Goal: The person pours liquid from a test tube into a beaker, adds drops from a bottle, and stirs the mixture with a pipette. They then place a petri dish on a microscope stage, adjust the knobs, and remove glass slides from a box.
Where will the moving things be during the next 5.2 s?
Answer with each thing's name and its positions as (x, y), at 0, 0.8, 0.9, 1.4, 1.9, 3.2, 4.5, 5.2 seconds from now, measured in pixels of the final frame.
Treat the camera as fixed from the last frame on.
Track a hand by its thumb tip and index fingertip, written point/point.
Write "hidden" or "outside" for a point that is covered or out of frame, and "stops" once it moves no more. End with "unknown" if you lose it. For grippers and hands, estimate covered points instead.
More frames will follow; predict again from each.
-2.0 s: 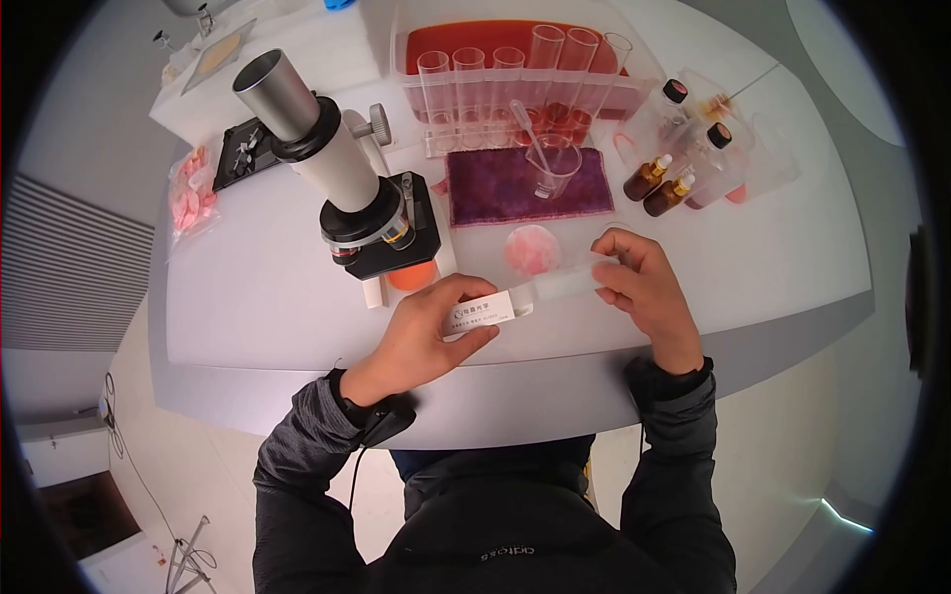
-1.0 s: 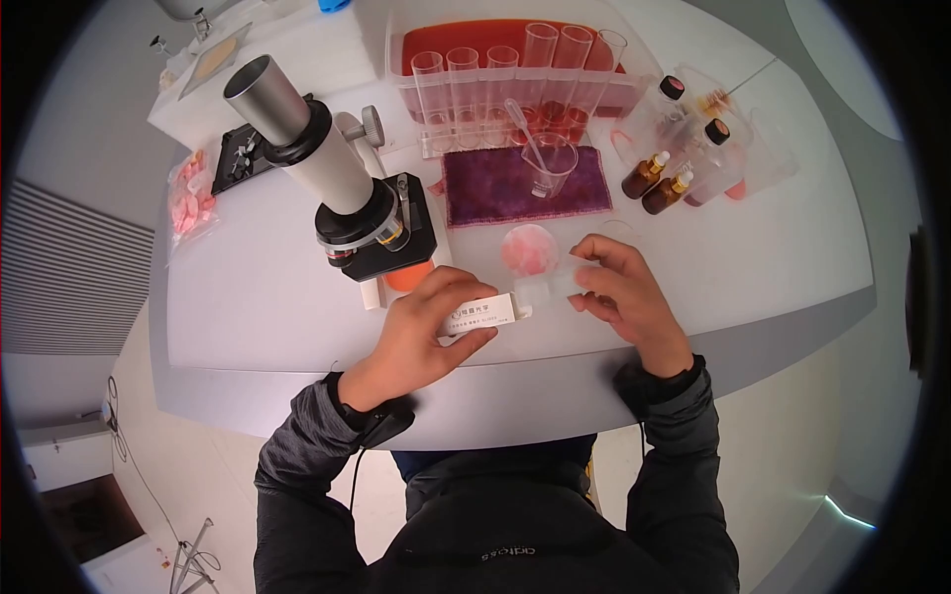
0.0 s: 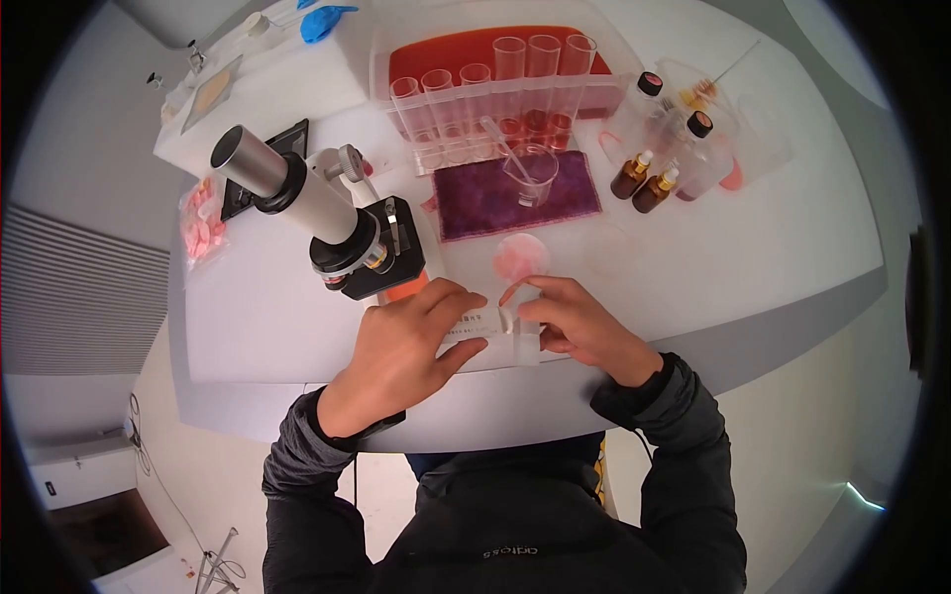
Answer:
small white cardboard slide box: (471, 321) (468, 327) (468, 330) (474, 328) (455, 327) (492, 356) (462, 333) (449, 326)
stack of glass slides: (526, 327) (525, 340) (526, 340) (549, 326) (596, 296) (575, 306) (586, 298) (579, 308)
single clear glass slide: hidden hidden hidden hidden hidden (504, 295) hidden (527, 309)
left hand: (476, 342)/(477, 304) (480, 350)/(480, 303) (479, 351)/(479, 307) (471, 349)/(477, 310) (458, 346)/(462, 311) (475, 368)/(494, 336) (465, 355)/(470, 317) (457, 346)/(456, 308)
right hand: (526, 311)/(505, 304) (515, 329)/(497, 322) (513, 329)/(497, 324) (533, 317)/(524, 312) (578, 282)/(575, 279) (561, 291)/(557, 288) (573, 283)/(571, 277) (557, 309)/(568, 296)

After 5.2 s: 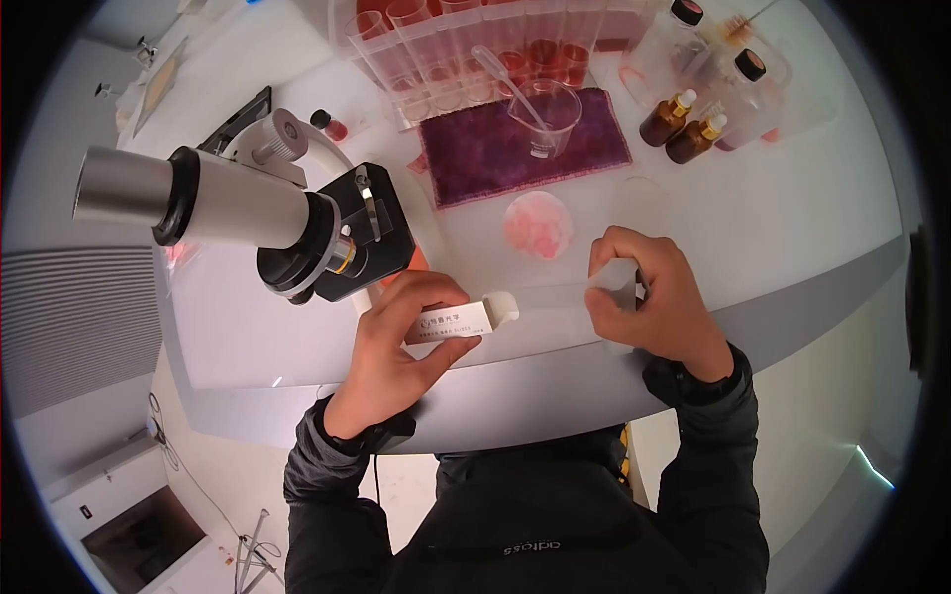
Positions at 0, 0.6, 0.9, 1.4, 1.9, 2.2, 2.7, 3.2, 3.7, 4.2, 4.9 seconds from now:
small white cardboard slide box: (453, 322) (449, 316) (449, 316) (451, 319) (450, 315) (449, 314) (448, 317) (446, 337) (449, 346) (454, 340) (462, 339)
stack of glass slides: (618, 294) (616, 301) (616, 301) (605, 304) (602, 303) (602, 302) (600, 303) (638, 317) (635, 318) (626, 310) (581, 325)
single clear glass slide: (551, 297) (549, 301) (547, 302) (541, 306) (537, 299) (538, 298) (539, 304) (558, 286) (556, 287) (549, 287) (526, 318)
left hand: (466, 343)/(460, 301) (462, 338)/(454, 291) (464, 337)/(453, 290) (466, 339)/(458, 296) (467, 330)/(455, 291) (467, 330)/(454, 290) (467, 337)/(455, 295) (468, 365)/(455, 316) (466, 376)/(456, 327) (476, 370)/(466, 316) (485, 376)/(484, 325)
right hand: (590, 296)/(604, 278) (594, 317)/(616, 299) (584, 315)/(602, 301) (579, 319)/(598, 302) (584, 312)/(599, 299) (584, 313)/(599, 298) (584, 318)/(594, 303) (611, 302)/(623, 286) (605, 303)/(617, 287) (594, 298)/(605, 283) (557, 320)/(555, 308)

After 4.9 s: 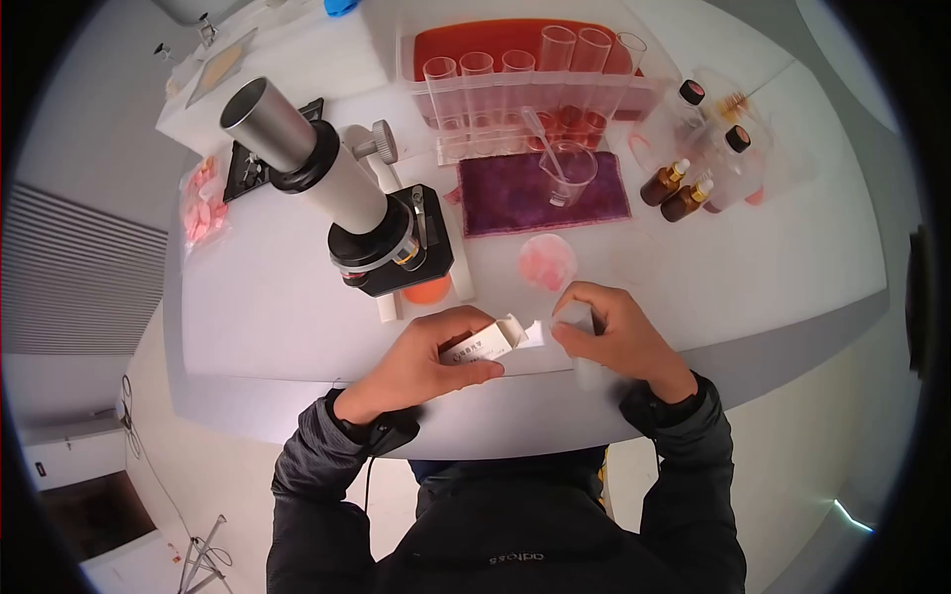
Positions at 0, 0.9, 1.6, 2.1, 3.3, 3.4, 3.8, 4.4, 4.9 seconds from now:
small white cardboard slide box: (480, 345) (483, 353) (494, 355) (501, 366) (493, 370) stops
stack of glass slides: (581, 342) (572, 362) (586, 357) (587, 338) (525, 294) (525, 292) (518, 299) (516, 319) (517, 311)
single clear glass slide: (536, 333) hidden hidden hidden (584, 271) (577, 287) hidden hidden hidden
left hand: (498, 378)/(499, 336) (498, 384)/(503, 348) (500, 384)/(513, 345) (500, 386)/(511, 343) (504, 324)/(508, 326) (503, 321)/(507, 326) (503, 325)/(505, 330) (509, 341)/(516, 340) (508, 334)/(513, 335)
right hand: (562, 336)/(561, 327) (561, 359)/(520, 345) (568, 357)/(544, 347) (568, 317)/(552, 305) (631, 232)/(580, 237) (603, 243)/(565, 255) (542, 287)/(539, 270) (516, 292)/(515, 279) (520, 282)/(525, 268)

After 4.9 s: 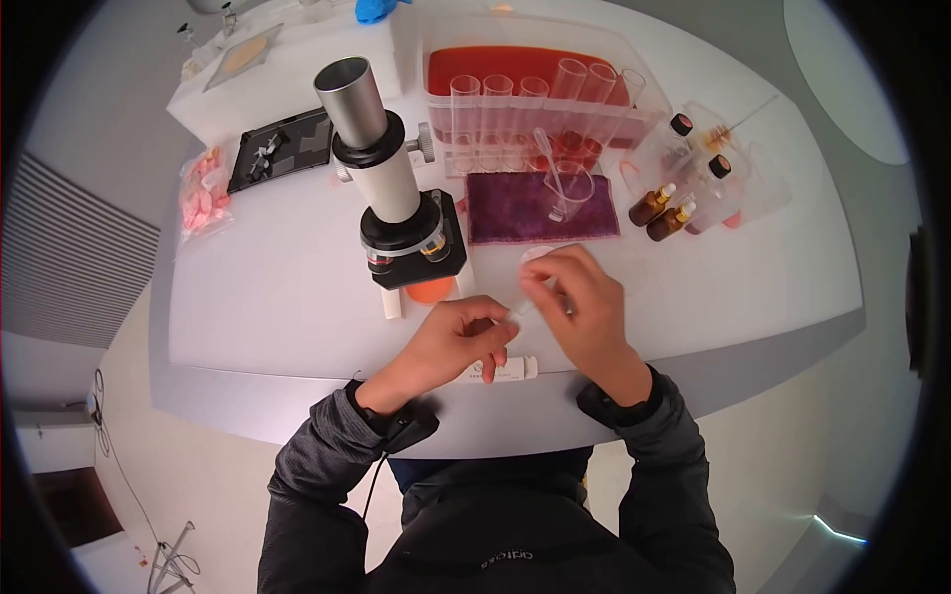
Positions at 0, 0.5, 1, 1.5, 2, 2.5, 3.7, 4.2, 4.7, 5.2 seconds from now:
stack of glass slides: (523, 309) (523, 286) (533, 291) (540, 302) (527, 285) (525, 291) (528, 286) (558, 263) (532, 281) (529, 283)
left hand: (513, 330)/(516, 333) (505, 318)/(506, 316) (500, 305)/(510, 310) (496, 301)/(513, 319) (494, 297)/(501, 302) (500, 303)/(506, 306) (496, 303)/(500, 297) (487, 298)/(488, 277) (495, 305)/(495, 291) (500, 311)/(499, 287)
right hand: (529, 281)/(534, 268) (535, 291)/(534, 275) (548, 288)/(541, 273) (554, 297)/(549, 283) (599, 249)/(593, 240) (543, 285)/(547, 279) (545, 275)/(544, 281) (576, 249)/(583, 266) (557, 262)/(562, 276) (551, 269)/(550, 281)

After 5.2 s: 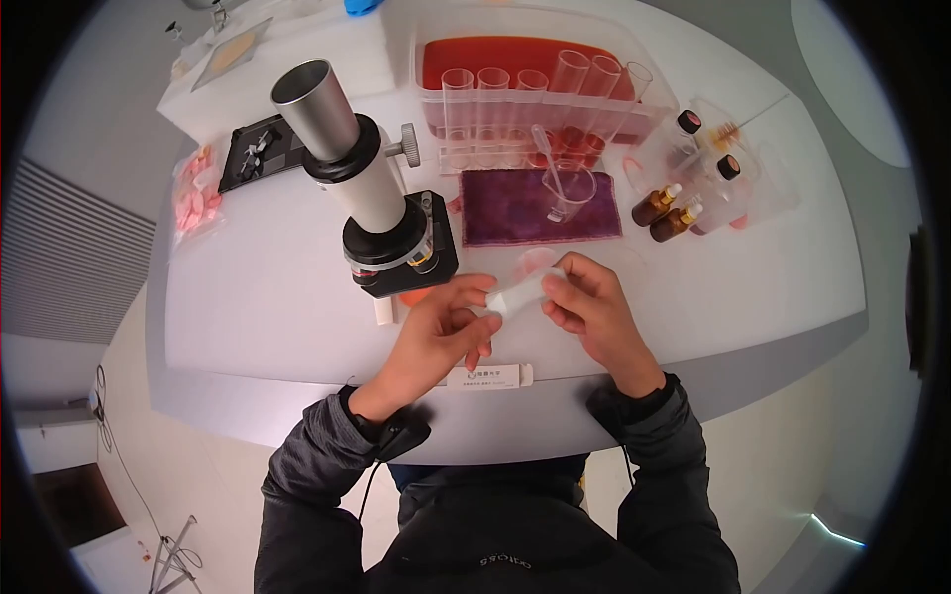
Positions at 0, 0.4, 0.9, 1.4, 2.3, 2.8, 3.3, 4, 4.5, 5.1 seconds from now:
stack of glass slides: (525, 291) (519, 302) (521, 316) (517, 312) (502, 306) (497, 303) (494, 305) (496, 303) (484, 298) (487, 305)
left hand: (494, 320)/(493, 294) (494, 327)/(493, 303) (506, 332)/(522, 320) (503, 321)/(523, 333) (500, 322)/(516, 309) (498, 314)/(505, 306) (498, 319)/(505, 308) (500, 322)/(503, 308) (494, 314)/(500, 300) (498, 323)/(503, 308)
right hand: (548, 276)/(547, 289) (532, 300)/(527, 297) (518, 328)/(515, 313) (526, 313)/(525, 291) (527, 301)/(533, 283) (523, 308)/(525, 302) (526, 302)/(526, 304) (541, 278)/(532, 302) (524, 307)/(528, 305) (521, 313)/(523, 311)

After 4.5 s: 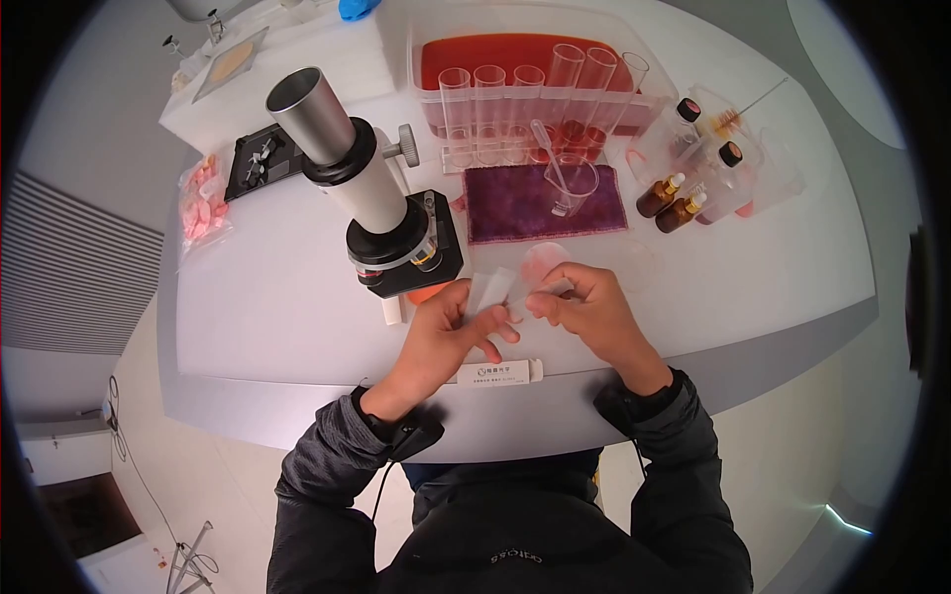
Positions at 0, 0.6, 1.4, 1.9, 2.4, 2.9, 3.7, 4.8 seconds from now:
stack of glass slides: (490, 294) (494, 301) (492, 303) (481, 293) (474, 295) (468, 290) (479, 294) (512, 306)
single clear glass slide: (535, 297) (534, 305) (535, 301) (530, 305) (513, 335) hidden hidden hidden
left hand: (501, 310)/(507, 295) (505, 318)/(510, 304) (510, 330)/(511, 307) (500, 310)/(504, 298) (502, 313)/(499, 298) (497, 307)/(494, 294) (500, 310)/(502, 295) (517, 331)/(534, 316)
right hand: (530, 302)/(535, 300) (528, 308)/(530, 306) (528, 312)/(525, 307) (523, 323)/(528, 328) (518, 366)/(536, 359) (550, 350)/(551, 339) (523, 324)/(530, 321) (526, 312)/(532, 313)

